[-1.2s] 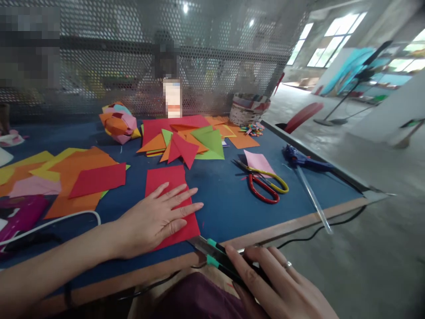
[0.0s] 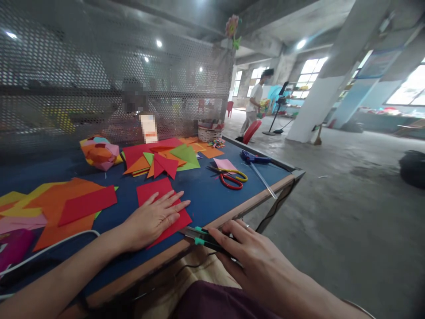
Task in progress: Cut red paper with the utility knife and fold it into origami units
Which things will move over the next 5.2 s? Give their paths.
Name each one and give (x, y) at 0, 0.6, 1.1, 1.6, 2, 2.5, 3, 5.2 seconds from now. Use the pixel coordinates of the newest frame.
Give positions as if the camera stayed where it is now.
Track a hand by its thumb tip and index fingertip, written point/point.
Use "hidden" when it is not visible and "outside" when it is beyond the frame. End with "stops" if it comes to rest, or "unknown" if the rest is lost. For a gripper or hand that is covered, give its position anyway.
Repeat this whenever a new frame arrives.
black and green utility knife: (209, 240) (205, 243) (199, 247) (195, 251) (190, 251) (186, 253) (184, 254) (212, 177)
red paper sheet: (162, 209) (163, 208) (163, 208) (163, 209) (163, 209) (163, 208) (163, 209) (168, 192)
right hand: (222, 249)/(206, 236) (217, 254)/(203, 240) (213, 256)/(199, 243) (210, 259)/(194, 245) (208, 260)/(190, 245) (200, 262)/(187, 249) (199, 263)/(184, 250) (214, 182)/(209, 170)

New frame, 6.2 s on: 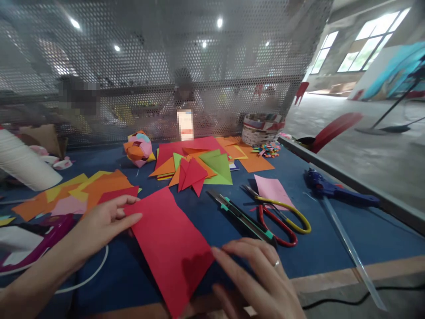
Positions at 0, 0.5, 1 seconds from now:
right hand: (224, 274)/(213, 248) (198, 286)/(187, 261) (192, 266)/(184, 260)

